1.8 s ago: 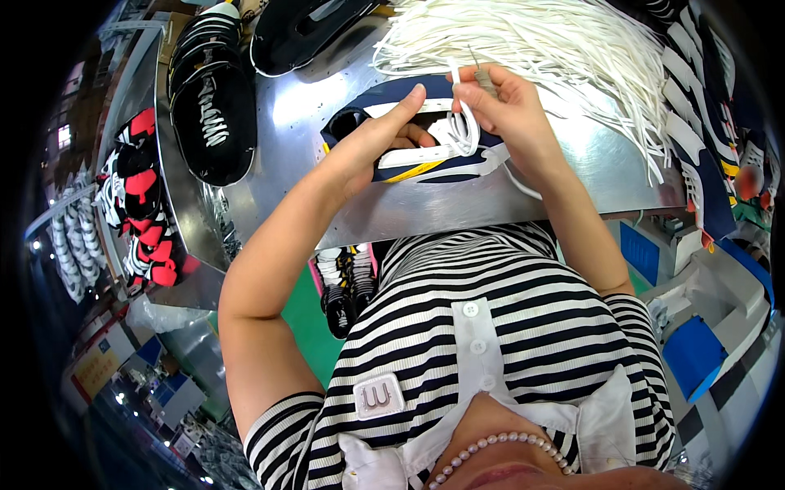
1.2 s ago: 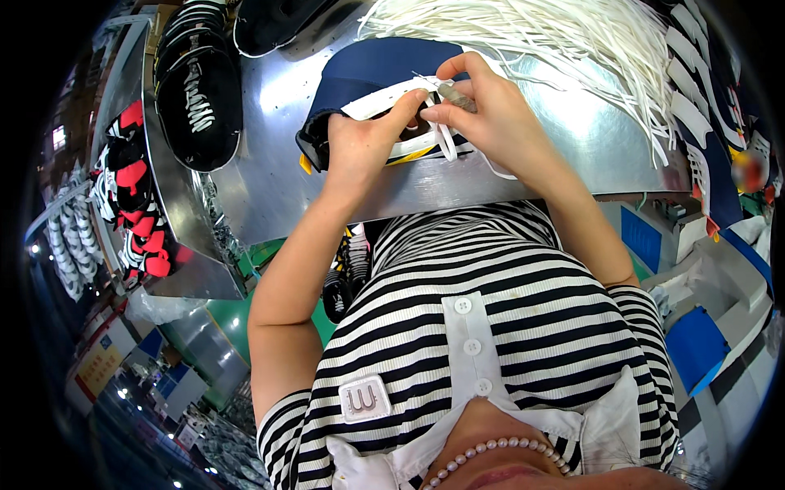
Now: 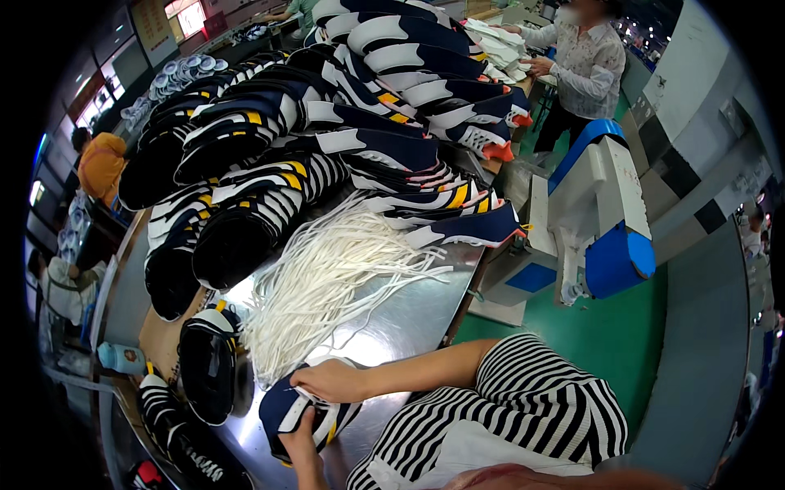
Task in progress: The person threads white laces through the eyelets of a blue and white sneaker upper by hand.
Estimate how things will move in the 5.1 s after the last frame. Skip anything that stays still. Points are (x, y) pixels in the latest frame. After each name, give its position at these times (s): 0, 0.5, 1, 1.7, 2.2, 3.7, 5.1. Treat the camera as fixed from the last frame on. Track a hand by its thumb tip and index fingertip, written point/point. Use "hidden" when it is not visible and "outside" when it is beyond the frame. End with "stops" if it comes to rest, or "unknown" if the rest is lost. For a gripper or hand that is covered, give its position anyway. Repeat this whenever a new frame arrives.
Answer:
white shoelace: (316, 402) (303, 404) (314, 405) (319, 401) (318, 420) (330, 415) (309, 393)
small lacing awl: hidden hidden (313, 368) (334, 404) (320, 412) (335, 393) (333, 383)
left hand: (310, 409)/(293, 398) (290, 439)/(289, 432) (326, 422)/(319, 420) (327, 416)/(313, 417) (336, 424)/(331, 425) (318, 415)/(299, 414) (300, 424)/(280, 413)
right hand: (303, 388)/(293, 381) (311, 376)/(297, 363) (303, 366)/(295, 356) (336, 407)/(335, 398) (323, 416)/(317, 413) (322, 405)/(320, 398) (333, 396)/(332, 383)

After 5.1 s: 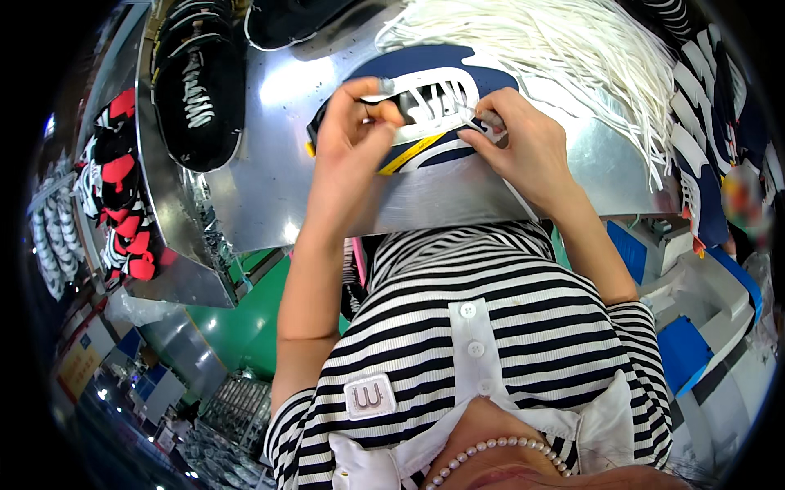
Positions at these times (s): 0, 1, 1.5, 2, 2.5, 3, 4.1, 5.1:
blue and white sneaker upper: (420, 108) (420, 101) (413, 118) (421, 114) (428, 116) (428, 118) (403, 123) (409, 124)
white shoelace: (444, 103) (452, 109) (460, 117) (456, 104) (467, 117) (466, 120) (440, 112) (449, 130)
small lacing awl: (486, 124) (475, 227) (499, 92) (490, 150) (487, 155) (488, 158) (484, 156) (464, 159)
left hand: (401, 127)/(383, 91) (432, 147)/(430, 125) (450, 152)/(432, 125) (449, 142)/(425, 129) (455, 154)/(436, 142) (454, 155)/(435, 142) (427, 153)/(411, 140) (433, 158)/(421, 147)
right hand: (468, 136)/(485, 123) (458, 226)/(453, 217) (469, 93)/(465, 89) (484, 155)/(489, 145) (484, 158)/(491, 152) (487, 162)/(493, 160) (481, 164)/(484, 152) (464, 156)/(468, 159)

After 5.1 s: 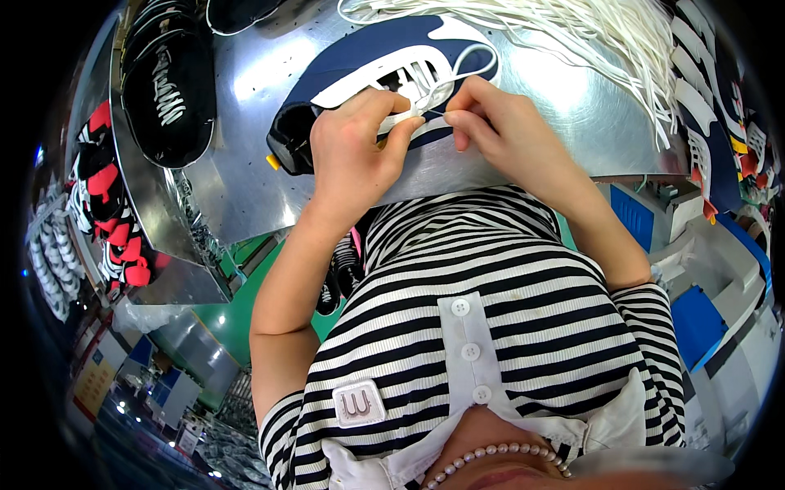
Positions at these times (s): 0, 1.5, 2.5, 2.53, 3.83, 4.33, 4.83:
blue and white sneaker upper: (386, 83) (383, 107) (392, 111) (391, 111) (398, 94) (395, 94) (405, 97)
white shoelace: (432, 86) (425, 107) (432, 116) (432, 115) (434, 105) (426, 112) (411, 105)
small lacing awl: (451, 116) hidden (442, 58) (441, 59) (467, 65) (439, 89) (432, 87)
left hand: (416, 117)/(401, 107) (398, 139)/(396, 127) (416, 102)/(362, 59) (418, 102)/(366, 62) (400, 92)/(365, 51) (402, 104)/(386, 63) (391, 83)/(387, 60)
right hand: (451, 113)/(456, 116) (414, 42)/(411, 29) (414, 77)/(409, 71) (415, 78)/(411, 72) (448, 71)/(445, 57) (429, 91)/(420, 75) (420, 96)/(415, 85)

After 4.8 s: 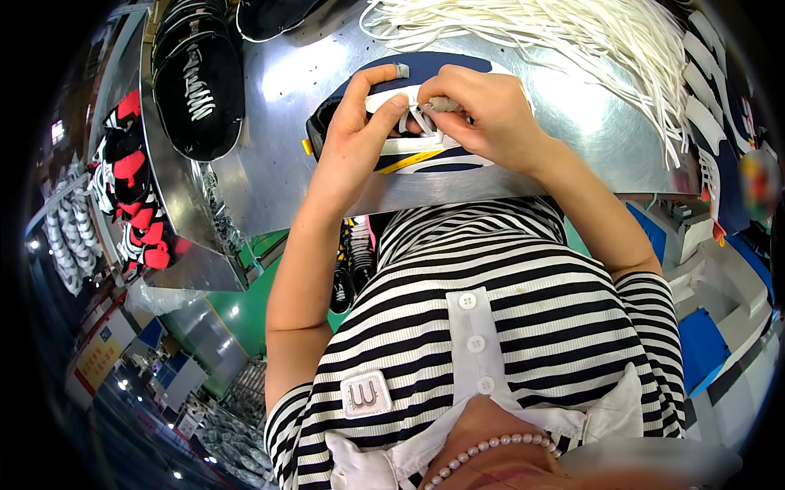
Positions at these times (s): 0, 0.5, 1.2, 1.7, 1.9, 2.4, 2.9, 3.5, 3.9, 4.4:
blue and white sneaker upper: (417, 113) (416, 93) (397, 101) (396, 97) (396, 95) (408, 120) (409, 123) (339, 144) (207, 109) (179, 57)
white shoelace: (422, 120) (429, 97) (418, 96) (421, 97) (415, 96) (430, 122) (437, 120) (384, 132) (209, 116) (178, 54)
small lacing awl: (442, 104) (486, 144) (454, 110) (453, 133) (442, 127) (481, 71) (482, 88) (437, 83) (481, 86) outside
left hand: (404, 99)/(402, 77) (401, 108)/(382, 74) (417, 131)/(399, 111) (421, 133)/(403, 116) (424, 141)/(418, 122) (420, 168)/(407, 154) (418, 123)/(399, 108) (315, 175)/(314, 152) (229, 37)/(187, 68) (234, 24)/(219, 26)
right hand: (431, 112)/(425, 102) (453, 146)/(451, 140) (421, 113)/(426, 110) (445, 141)/(454, 135) (429, 129)/(440, 128) (458, 75)/(464, 66) (472, 99)/(475, 92) (421, 92)/(419, 96) (457, 92)/(456, 94) (467, 2)/outside

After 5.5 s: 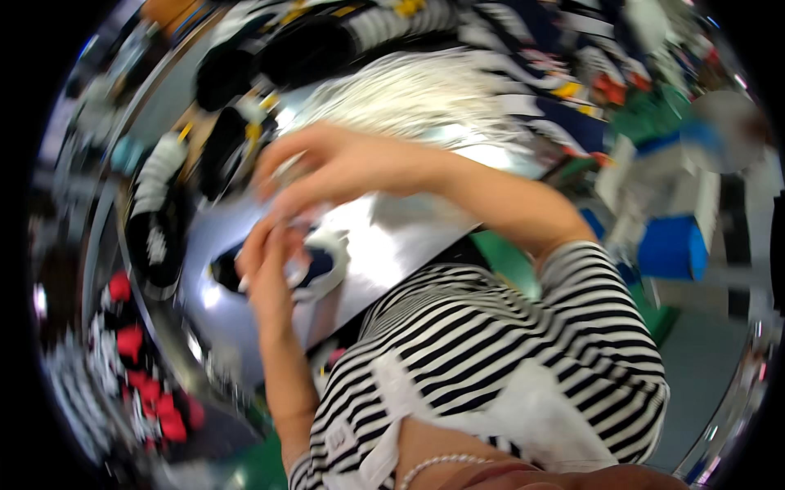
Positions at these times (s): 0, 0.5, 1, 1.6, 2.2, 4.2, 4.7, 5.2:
small lacing awl: hidden (404, 158) (318, 228) (313, 185) (319, 205) (354, 176) (332, 203) (435, 267)
blue and white sneaker upper: (288, 266) (277, 267) (290, 276) (291, 258) (277, 247) (289, 267) (270, 259) (175, 253)
white shoelace: (292, 196) (361, 228) (371, 205) (359, 230) (311, 197) (345, 250) (320, 238) (276, 254)
left hand: (283, 224)/(290, 216) (275, 279)/(258, 269) (292, 269)/(296, 291) (293, 238)/(325, 231) (291, 232)/(307, 220) (298, 257)/(313, 253) (303, 262)/(292, 256) (179, 266)/(172, 259)
right hand: (281, 207)/(271, 198) (380, 174)/(362, 166) (308, 243)/(306, 242) (296, 203)/(299, 196) (304, 222)/(307, 221) (335, 206)/(330, 188) (311, 218)/(318, 211) (423, 279)/(427, 273)

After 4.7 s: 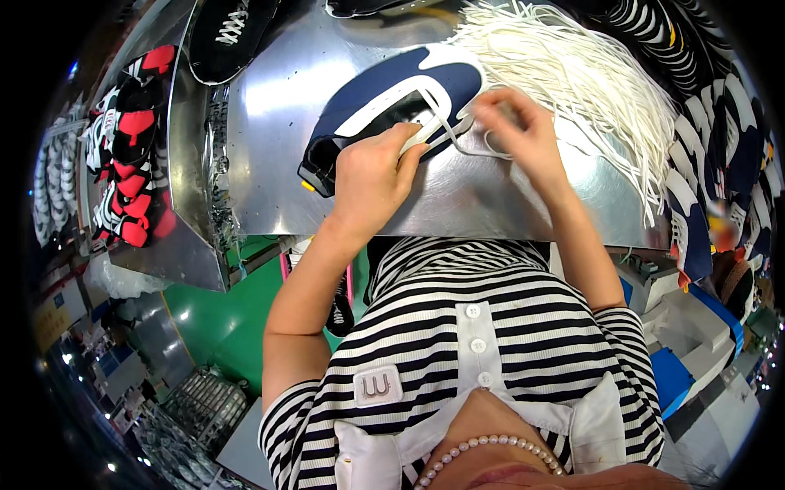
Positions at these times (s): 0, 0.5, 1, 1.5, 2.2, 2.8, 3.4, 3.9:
small lacing awl: (505, 116) (537, 248) (503, 120) (505, 135) hidden hidden (532, 125) (548, 120)
blue and white sneaker upper: (392, 116) (285, 32) (425, 132) (433, 129) (429, 129) (419, 139) (425, 140) (431, 131)
white shoelace: (464, 137) (391, 113) (481, 159) (484, 152) (461, 122) (477, 188) (474, 196) (305, 135)
left hand: (426, 146)/(417, 130) (280, 52)/(271, 39) (453, 157)/(442, 136) (468, 131)/(454, 132) (457, 149)/(460, 137) (435, 144)/(437, 174) (443, 143)/(440, 138) (180, 180)/(179, 180)
right hand: (475, 112)/(479, 109) (520, 249)/(525, 245) (473, 126)/(473, 114) (495, 144)/(499, 124) (464, 146)/(474, 128) (485, 126)/(510, 91) (499, 121)/(512, 107) (515, 118)/(531, 104)

